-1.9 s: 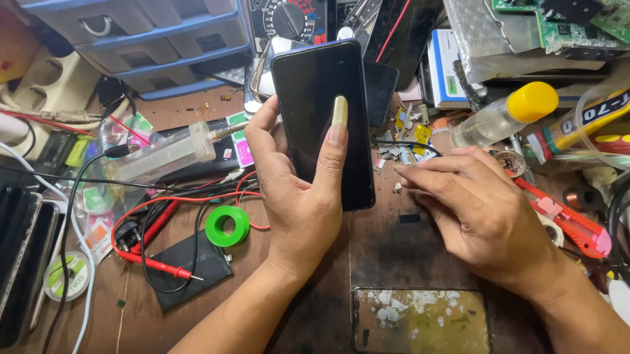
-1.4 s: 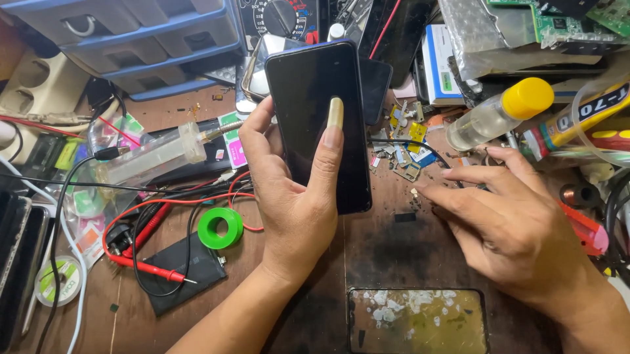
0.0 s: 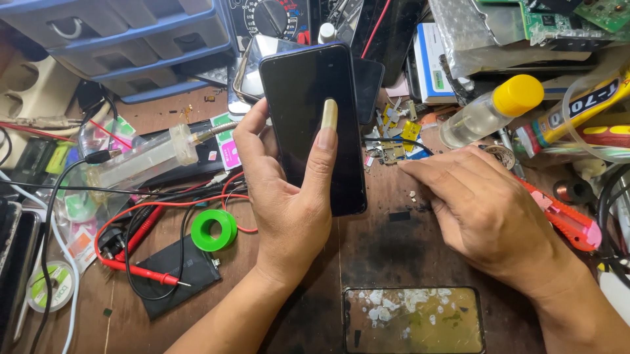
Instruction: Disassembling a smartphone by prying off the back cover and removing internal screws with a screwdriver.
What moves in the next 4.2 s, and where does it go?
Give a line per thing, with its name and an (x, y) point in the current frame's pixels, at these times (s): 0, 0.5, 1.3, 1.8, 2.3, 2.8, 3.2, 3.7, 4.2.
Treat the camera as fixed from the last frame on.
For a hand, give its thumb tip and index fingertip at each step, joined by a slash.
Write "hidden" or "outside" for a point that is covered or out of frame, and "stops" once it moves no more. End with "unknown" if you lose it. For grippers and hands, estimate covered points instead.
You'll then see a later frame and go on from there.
small metal shield plate: (392, 154) (394, 169) (397, 193) (401, 193) (421, 197) (406, 172) (394, 151) (394, 151) hidden
right hand: (435, 182)/(405, 165) (403, 207)/(384, 170) (409, 193)/(392, 181) (415, 192)/(404, 168) (421, 201)/(408, 184) (440, 165)/(411, 151) (404, 195)/(395, 184) (413, 191)/(401, 175) (422, 195)/(409, 186)

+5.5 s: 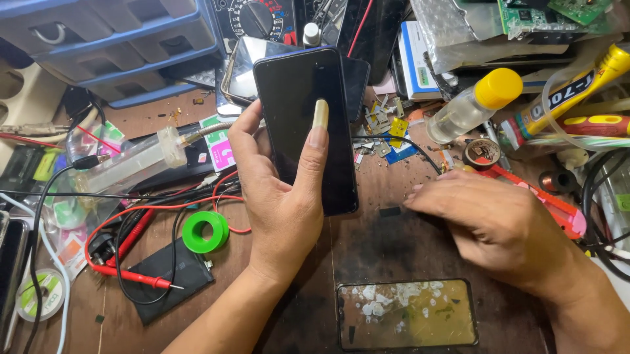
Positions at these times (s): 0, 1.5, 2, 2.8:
right hand: (432, 213)/(411, 210) (468, 196)/(425, 182) (453, 204)/(422, 193) (413, 217)/(408, 209)

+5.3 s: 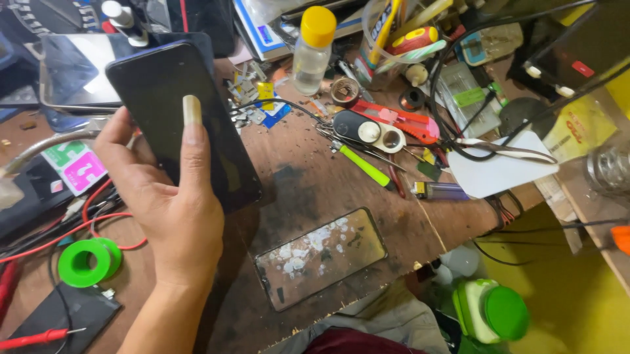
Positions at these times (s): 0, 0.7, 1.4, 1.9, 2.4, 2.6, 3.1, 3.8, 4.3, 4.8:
black smartphone with blue frame: (185, 133) (187, 130) (197, 133) (222, 142) (209, 144) (233, 151) (241, 151) stops
left hand: (190, 127)/(136, 110) (193, 124)/(141, 105) (206, 126)/(151, 106) (197, 133)/(178, 107) (208, 141)/(165, 118) (232, 144)/(194, 119) (230, 132)/(219, 111) (239, 136)/(217, 111) (241, 138)/(215, 113) (239, 139)/(210, 113)
right hand: (569, 183)/(570, 175) (469, 138)/(469, 127) unknown

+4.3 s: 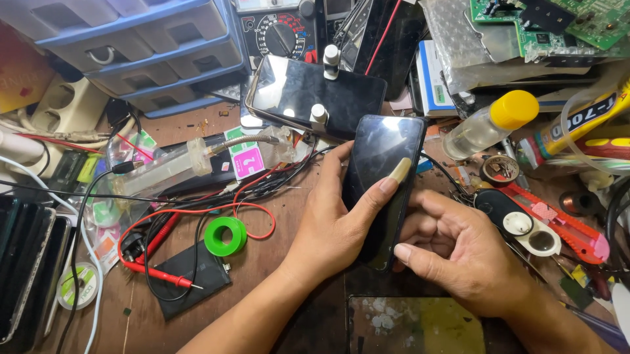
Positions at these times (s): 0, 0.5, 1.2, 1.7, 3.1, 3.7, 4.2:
black smartphone with blue frame: (381, 191) (376, 191) (375, 191) (376, 190) (372, 185) (371, 182) (367, 177)
left hand: (388, 181)/(364, 146) (384, 181)/(360, 144) (383, 182)/(362, 141) (382, 181)/(360, 139) (372, 165)/(377, 138) (377, 170)/(355, 135) (372, 166)/(353, 128)
right hand: (397, 253)/(385, 209) (393, 251)/(383, 222) (393, 240)/(389, 234) (394, 239)/(390, 234) (394, 242)/(371, 221) (393, 264)/(370, 232) (388, 256)/(370, 211)

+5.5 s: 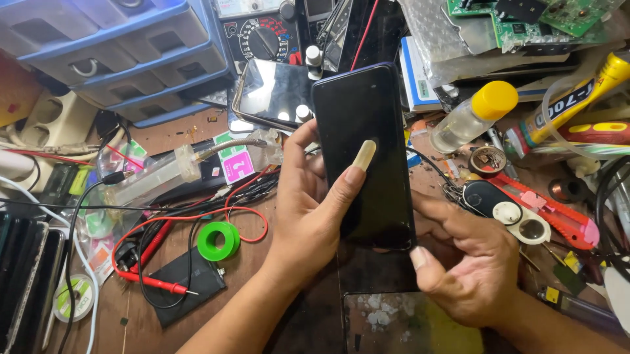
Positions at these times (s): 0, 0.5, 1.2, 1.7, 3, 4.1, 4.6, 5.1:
black smartphone with blue frame: (364, 159) (347, 205) (319, 200) (318, 195) (365, 186) (344, 202) (351, 201) (351, 210)
left hand: (357, 169)/(330, 124) (340, 177)/(345, 151) (302, 174)/(299, 144) (297, 170)/(315, 161) (398, 269)/(373, 156) (352, 188)/(380, 149) (356, 208)/(389, 155) (356, 215)/(388, 164)
right hand: (414, 247)/(404, 194) (433, 244)/(402, 208) (402, 231)/(390, 196) (390, 232)/(388, 193) (426, 213)/(423, 165) (407, 227)/(396, 210) (412, 230)/(415, 217) (419, 240)/(419, 226)

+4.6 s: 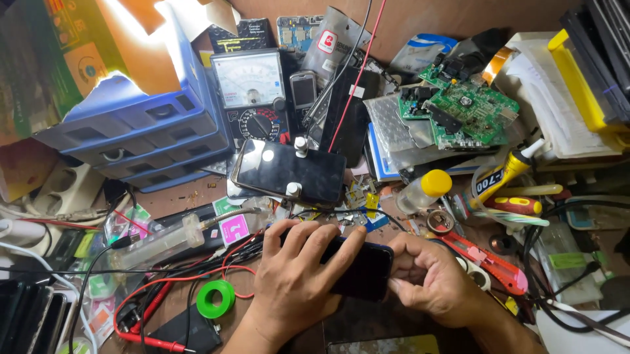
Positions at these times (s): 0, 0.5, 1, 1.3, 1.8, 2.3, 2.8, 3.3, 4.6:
black smartphone with blue frame: (333, 264) (333, 272) (329, 269) (325, 267) (324, 265) (327, 260) (339, 255) (356, 259) (358, 255)
left hand: (337, 271)/(360, 231) (337, 278)/(359, 239) (334, 283)/(355, 235) (331, 275)/(348, 224) (346, 269)/(343, 222) (341, 264)/(325, 213) (350, 280)/(323, 210) (370, 293)/(333, 215) (377, 305)/(322, 211)
right hand: (383, 285)/(384, 274) (388, 294)/(387, 282) (376, 296)/(378, 276) (374, 298)/(366, 264) (374, 296)/(361, 267) (378, 281)/(368, 247) (389, 265)/(379, 235) (392, 261)/(383, 230) (375, 279)/(379, 217)

